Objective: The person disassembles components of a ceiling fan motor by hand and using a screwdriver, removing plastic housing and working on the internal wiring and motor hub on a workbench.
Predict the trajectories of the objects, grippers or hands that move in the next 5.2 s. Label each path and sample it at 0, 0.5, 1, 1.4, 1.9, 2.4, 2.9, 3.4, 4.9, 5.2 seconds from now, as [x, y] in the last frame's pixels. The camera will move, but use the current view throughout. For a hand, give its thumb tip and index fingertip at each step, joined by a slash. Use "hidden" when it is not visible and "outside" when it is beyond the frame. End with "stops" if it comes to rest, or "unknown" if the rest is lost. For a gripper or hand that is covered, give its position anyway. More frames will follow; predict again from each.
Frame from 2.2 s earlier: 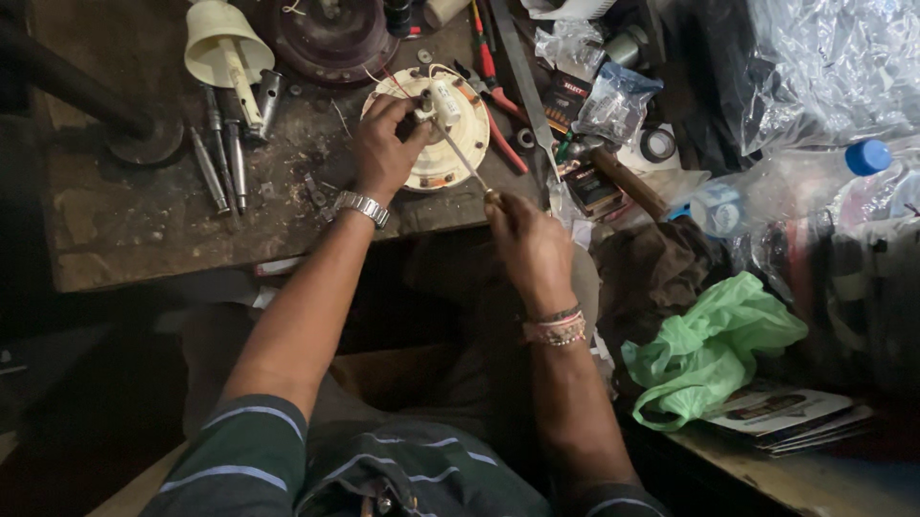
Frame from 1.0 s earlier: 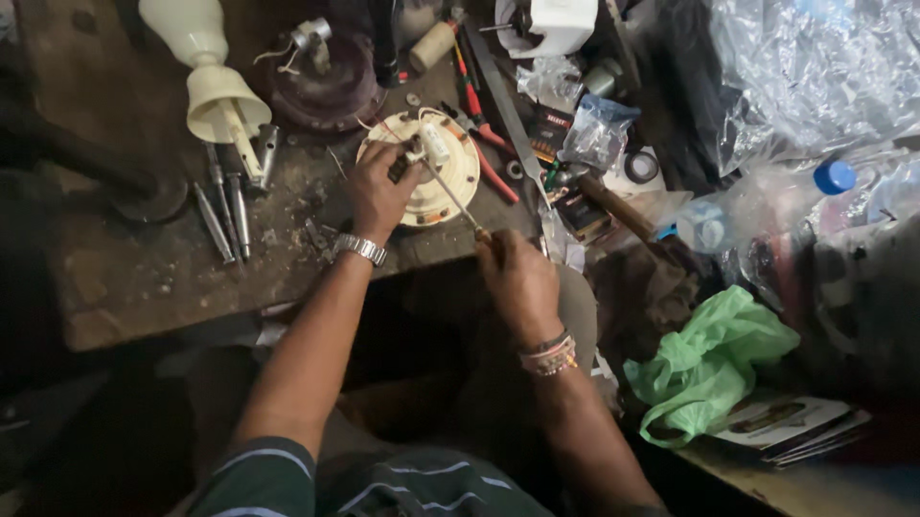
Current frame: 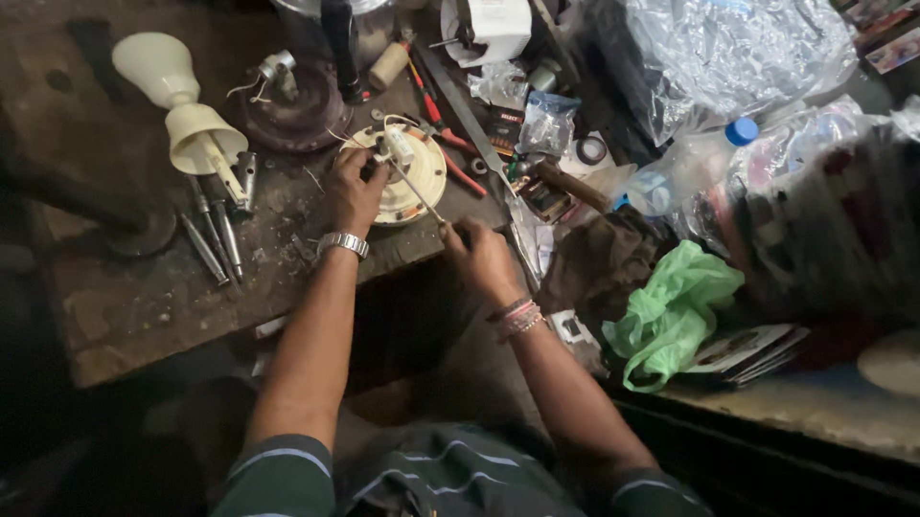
cream round fan motor: [394, 172] [388, 153] [395, 158] [392, 162] [393, 171] stops
left hand: [386, 171]/[373, 160] [390, 158]/[377, 144] [394, 165]/[386, 146] [393, 171]/[385, 153] [387, 179]/[380, 159] stops
right hand: [444, 236]/[455, 231] [456, 238]/[466, 223] [461, 246]/[463, 241] [459, 253]/[467, 237] [456, 257]/[462, 247] [458, 249]/[454, 255] [454, 251]/[449, 251] [462, 232]/[451, 233] [458, 250]/[457, 253] [457, 253]/[459, 254]

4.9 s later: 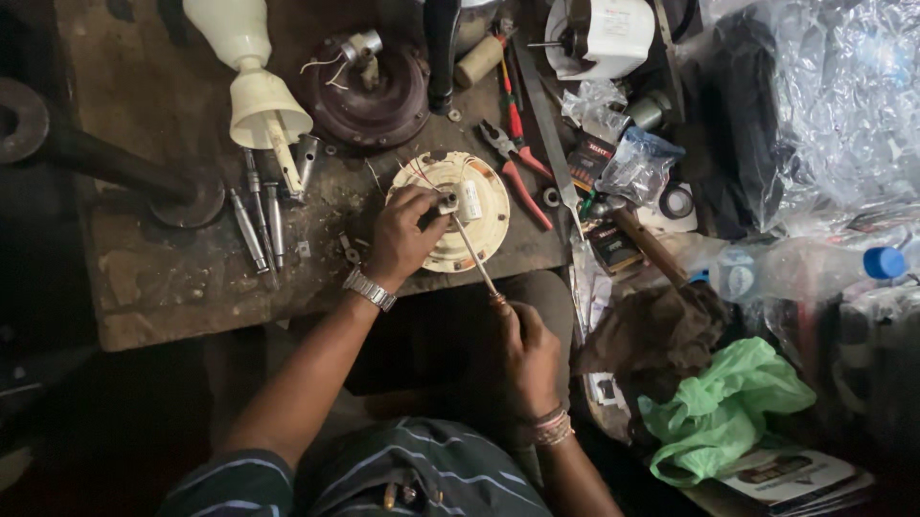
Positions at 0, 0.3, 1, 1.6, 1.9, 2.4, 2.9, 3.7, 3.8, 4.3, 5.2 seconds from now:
long screwdriver with brown handle: [489, 283] [488, 282] [481, 289] [485, 285] [480, 284] [494, 281] [546, 179] [539, 168] stops
left hand: [445, 218]/[442, 198] [445, 216]/[439, 199] [444, 214]/[438, 198] [444, 213]/[439, 198] [445, 211]/[437, 199] [443, 212]/[436, 195] [458, 237]/[440, 198] [477, 243]/[465, 206] [426, 218]/[405, 194] [412, 198]/[410, 189] [424, 187]/[419, 173]
right hand: [504, 311]/[501, 309] [502, 311]/[503, 309] [489, 315]/[491, 313] [491, 311]/[499, 293] [492, 306]/[481, 301] [512, 302]/[504, 291] [536, 218]/[553, 191] [525, 223]/[532, 201] [526, 219]/[532, 203] [525, 218]/[528, 207] [524, 217]/[527, 208]

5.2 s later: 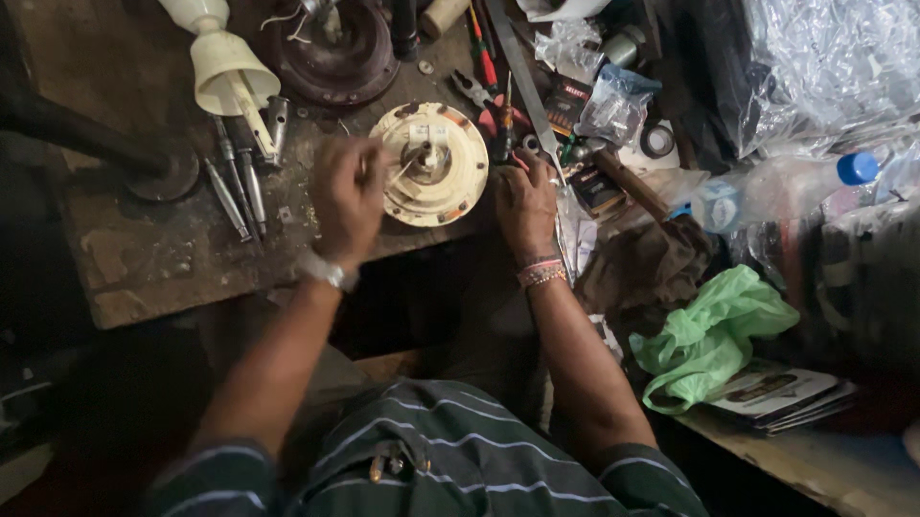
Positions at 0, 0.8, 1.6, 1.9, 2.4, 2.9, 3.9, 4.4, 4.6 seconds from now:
white cylindrical capacitor: [427, 134] [406, 142] stops
left hand: [389, 153]/[383, 139] [388, 177]/[378, 172] [411, 154]/[392, 143] [414, 158]/[397, 143] [389, 187]/[379, 177] [386, 179]/[380, 163] [442, 176]/[443, 168] stops
right hand: [500, 180]/[502, 170] [500, 180]/[501, 169] [498, 180]/[499, 171] [498, 181]/[498, 171] [497, 179]/[500, 171] [501, 182]/[502, 170] [458, 206]/[463, 198] [466, 198]/[463, 188] [465, 188]/[462, 180]

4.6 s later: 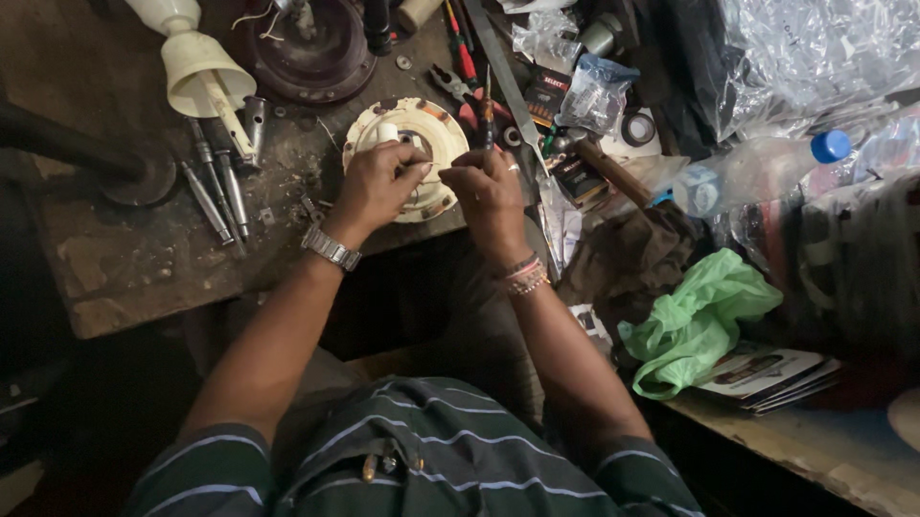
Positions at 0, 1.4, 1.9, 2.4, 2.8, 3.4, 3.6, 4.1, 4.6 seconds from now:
left hand: [428, 166]/[426, 160] [423, 177]/[425, 165] [421, 183]/[425, 176] [423, 186]/[425, 180] [423, 180]/[424, 174] [418, 185]/[421, 175] [418, 185]/[421, 174] [416, 186]/[417, 175] [366, 159]/[364, 138]
right hand: [451, 181]/[446, 173] [440, 184]/[434, 166] [436, 195]/[437, 187] [434, 187]/[438, 193] [439, 192]/[442, 186] [432, 192]/[437, 188] [431, 190]/[435, 188] [433, 194]/[437, 188] [447, 201]/[448, 200]

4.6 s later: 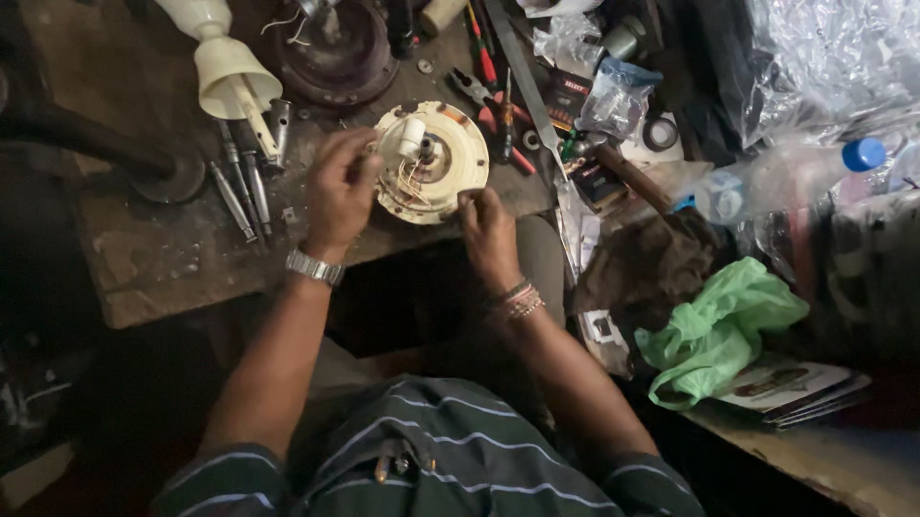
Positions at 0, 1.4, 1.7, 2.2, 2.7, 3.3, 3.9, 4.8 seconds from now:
left hand: [377, 158]/[376, 138] [395, 173]/[407, 160] [421, 168]/[420, 159] [425, 173]/[424, 161] [427, 178]/[425, 164] [426, 180]/[428, 165] stops
right hand: [457, 201]/[459, 199] [453, 188]/[453, 179] [443, 187]/[447, 183] [446, 178]/[443, 169] [441, 181]/[443, 173] [446, 189]/[452, 171] [446, 182]/[446, 177] [441, 191]/[450, 180]

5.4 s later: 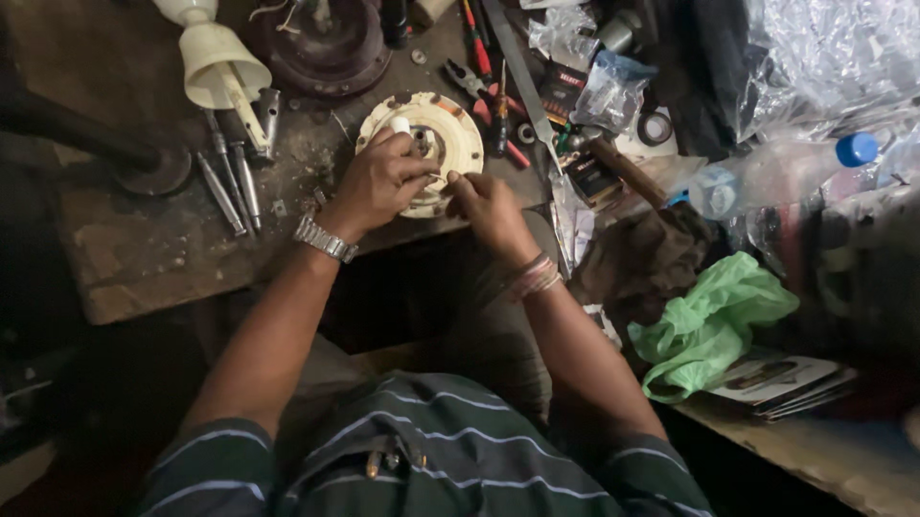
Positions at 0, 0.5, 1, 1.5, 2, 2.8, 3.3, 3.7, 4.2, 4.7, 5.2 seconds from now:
small green screwdriver: [563, 138] [563, 138] [563, 138] [563, 138] [563, 138] [563, 138] hidden hidden hidden [570, 131] [474, 178]
white cylindrical capacitor: [400, 126] [400, 126] [400, 126] [402, 131] [416, 121] [422, 126] [423, 131] [418, 127] stops
left hand: [427, 179]/[435, 165] [426, 179]/[434, 165] [428, 183]/[444, 162] [433, 192]/[434, 185] [414, 176]/[414, 167] [412, 174]/[400, 174] [415, 174]/[409, 172] [415, 170]/[408, 170] stops
right hand: [451, 177]/[452, 190] [448, 176]/[443, 189] [452, 191]/[452, 183] [448, 192]/[454, 193] [467, 195]/[471, 189] [435, 177]/[431, 187] [557, 156]/[555, 158] [552, 153]/[552, 151] [553, 155]/[562, 156] [570, 137]/[572, 125] [484, 186]/[483, 178]

